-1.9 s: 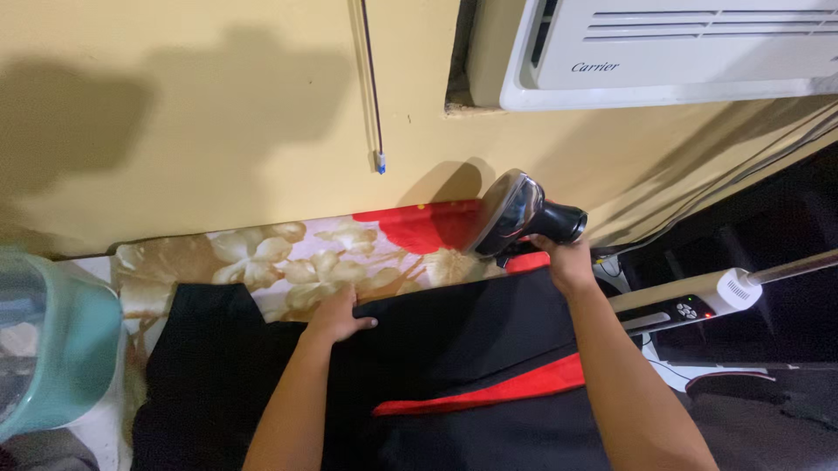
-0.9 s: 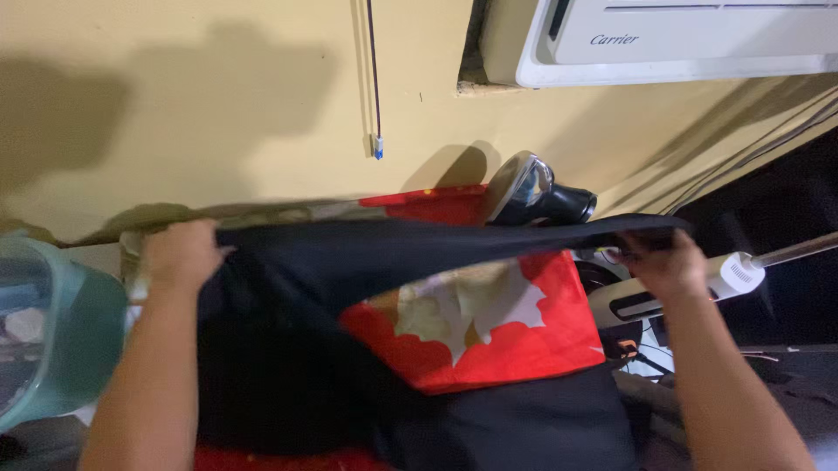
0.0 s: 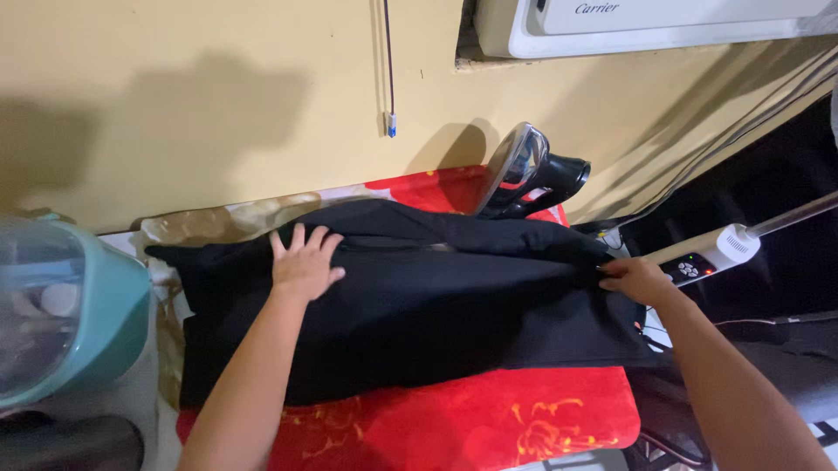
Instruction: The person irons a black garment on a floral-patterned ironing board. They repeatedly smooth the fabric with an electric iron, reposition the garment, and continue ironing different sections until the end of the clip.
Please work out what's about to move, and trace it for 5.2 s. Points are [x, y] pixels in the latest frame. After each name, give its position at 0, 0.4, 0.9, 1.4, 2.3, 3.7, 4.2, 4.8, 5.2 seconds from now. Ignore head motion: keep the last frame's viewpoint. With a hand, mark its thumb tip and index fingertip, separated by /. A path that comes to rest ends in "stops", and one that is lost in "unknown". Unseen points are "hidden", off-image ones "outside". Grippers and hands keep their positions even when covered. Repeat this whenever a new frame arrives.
black and chrome electric iron: [528, 175] [528, 175] [528, 175] [528, 175] [528, 175] [584, 228] [512, 326] [497, 316] [502, 318]
black trousers: [393, 298] [384, 299] [374, 327] [371, 338] [375, 315] [349, 306] stops
left hand: [346, 270]/[342, 229] [338, 393]/[359, 359] [379, 308]/[374, 289] [297, 321]/[283, 303] [393, 295]/[382, 270] [413, 319]/[412, 281] [395, 324]/[383, 288] [388, 323]/[377, 288] [387, 322]/[378, 289]
right hand: [594, 289]/[596, 267] [551, 320]/[562, 305] [569, 295]/[560, 270] [566, 327]/[548, 279] [575, 236]/[581, 229] [598, 213]/[583, 185] [507, 311]/[504, 291] [486, 297]/[486, 285] [492, 321]/[485, 303]

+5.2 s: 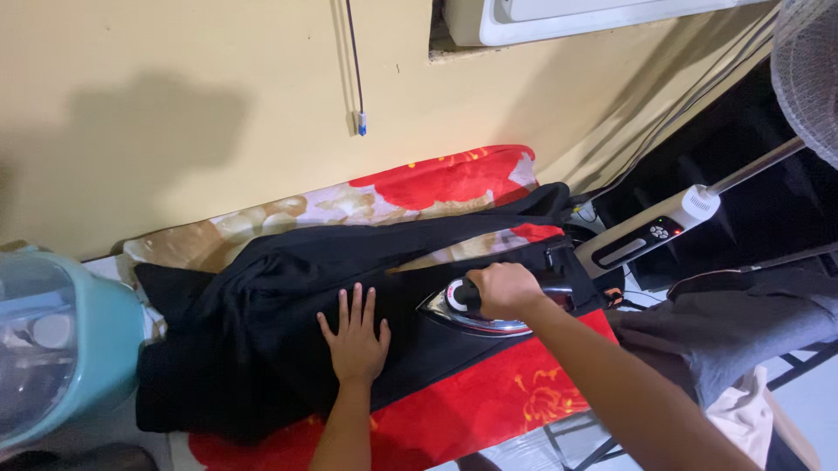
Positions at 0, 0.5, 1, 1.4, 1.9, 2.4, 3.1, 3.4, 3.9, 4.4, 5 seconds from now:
black and chrome electric iron: [495, 304] [490, 299] [476, 297] [473, 297] [483, 291] [567, 266] [479, 298] [450, 302] [533, 276] [550, 280] [397, 318]
left hand: [384, 322]/[371, 290] [382, 320]/[370, 287] [379, 318]/[365, 286] [379, 318]/[365, 285] [378, 316]/[366, 283] [378, 317]/[367, 285] [365, 313]/[347, 284] [358, 316]/[344, 289] [361, 316]/[348, 290] [359, 315]/[346, 288] [281, 338]/[272, 311]
right hand: [487, 307]/[478, 290] [473, 292]/[470, 281] [461, 287]/[462, 273] [457, 287]/[454, 272] [474, 291]/[467, 278] [568, 257]/[560, 241] [468, 297]/[463, 283] [439, 299]/[434, 289] [531, 267]/[524, 254] [549, 273]/[541, 253] [361, 329]/[372, 301]

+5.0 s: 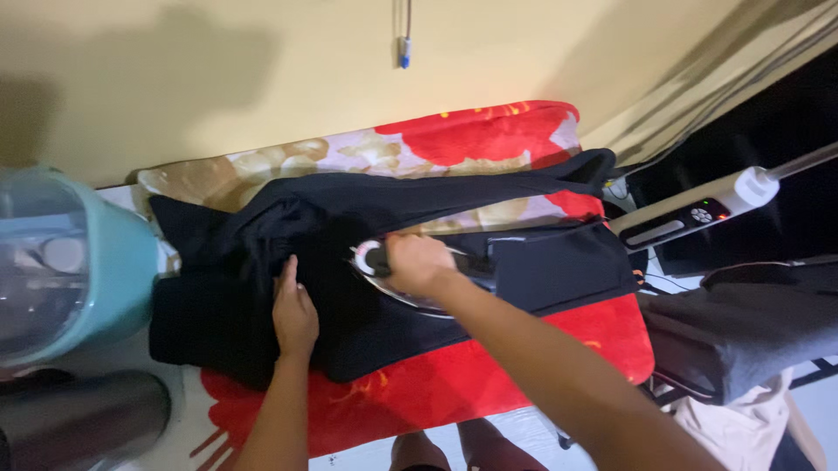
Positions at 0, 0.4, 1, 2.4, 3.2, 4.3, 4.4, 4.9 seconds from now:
black and chrome electric iron: [419, 277] [404, 288] [616, 267] [587, 112] [559, 114] stops
black trousers: [347, 268] [347, 268] [347, 268] [347, 268] [347, 268] [427, 284] [438, 283] [405, 269]
left hand: [301, 283]/[294, 255] [299, 266]/[297, 251] [436, 276]/[419, 239] [438, 279]/[420, 240] [436, 276]/[419, 236] [521, 296]/[521, 258] [531, 305]/[532, 265] [473, 282]/[471, 244]
right hand: [383, 283]/[397, 256] [372, 299]/[383, 274] [584, 270]/[596, 240] [595, 138]/[601, 111] [565, 148]/[577, 124] [793, 239]/[817, 230] [808, 243]/[835, 234] [595, 150]/[606, 114]

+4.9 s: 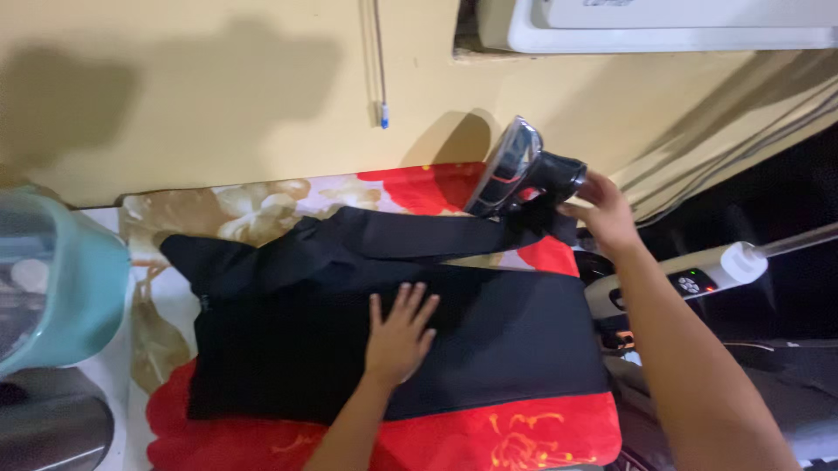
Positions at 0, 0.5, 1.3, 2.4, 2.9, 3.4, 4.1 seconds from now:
black and chrome electric iron: [524, 173] [481, 231] [459, 321] [357, 346] [329, 344] [506, 331] [354, 381]
left hand: [433, 331]/[434, 294] [388, 330]/[385, 292] [315, 339]/[307, 303] [216, 328]/[213, 329] [217, 328]/[208, 339] [220, 329]/[213, 343] [219, 325]/[210, 336]
right hand: [565, 210]/[578, 175] [475, 248]/[488, 211] [437, 331]/[445, 302] [337, 364]/[343, 332] [304, 359]/[316, 326] [482, 325]/[500, 292] [326, 403]/[339, 365]

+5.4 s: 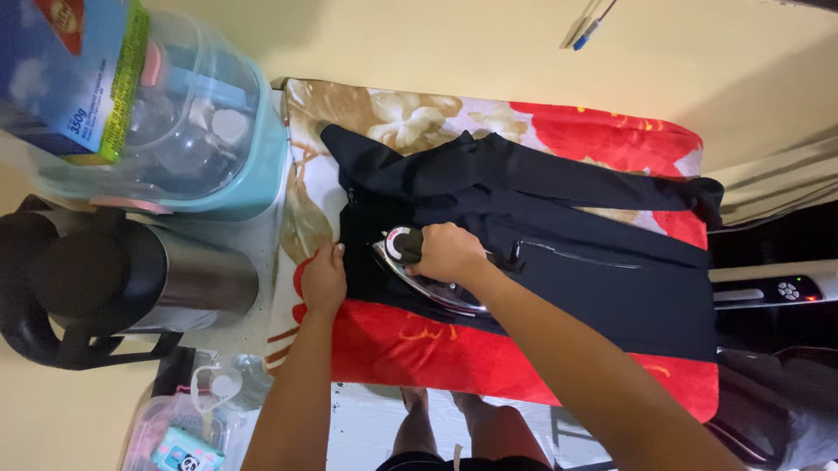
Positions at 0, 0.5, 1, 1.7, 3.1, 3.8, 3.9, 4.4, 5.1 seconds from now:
black and chrome electric iron: [439, 271] [448, 276] [535, 301] [424, 275] [567, 320] [702, 310] [698, 308] [600, 293] [627, 260]
left hand: [339, 247]/[338, 251] [342, 246]/[338, 252] [341, 250]/[337, 254] [315, 243]/[314, 249] [426, 251]/[425, 228] [417, 252]/[415, 228] [415, 251]/[409, 228] [399, 245]/[379, 223] [396, 248]/[381, 225]
right hand: [410, 277]/[427, 252] [420, 289]/[431, 264] [506, 316]/[504, 292] [387, 277]/[404, 263] [508, 330]/[529, 310] [650, 295]/[683, 285] [651, 291]/[685, 283] [547, 307]/[554, 286] [574, 255]/[588, 240]

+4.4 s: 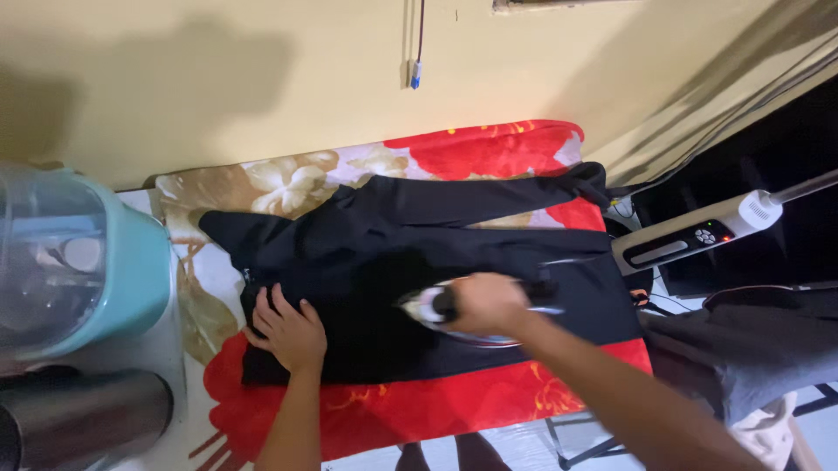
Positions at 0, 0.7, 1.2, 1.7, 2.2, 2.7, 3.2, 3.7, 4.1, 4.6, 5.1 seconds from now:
black and chrome electric iron: [474, 311] [498, 269] [573, 295] [458, 347] [518, 302] [642, 277] [643, 157] [571, 131] [569, 140] [559, 137] [559, 137]
black trousers: [406, 275] [406, 275] [406, 275] [406, 275] [406, 275] [406, 275] [414, 286] [422, 316] [427, 311] [420, 291] [433, 266]
left hand: [304, 302]/[275, 286] [299, 307]/[278, 288] [294, 308]/[273, 290] [295, 308]/[273, 290] [296, 309]/[275, 292] [376, 297]/[380, 274] [434, 234]/[436, 233] [408, 314]/[413, 320] [434, 347]/[433, 330] [444, 319]/[445, 310] [334, 291]/[341, 285]
right hand: [445, 331]/[454, 305] [463, 270]/[477, 249] [555, 300]/[564, 276] [426, 376]/[436, 347] [476, 300]/[494, 280] [629, 278]/[631, 248] [664, 192]/[672, 149] [567, 159]/[571, 140] [569, 163]/[576, 149] [501, 332]/[494, 271] [536, 276]/[518, 250]

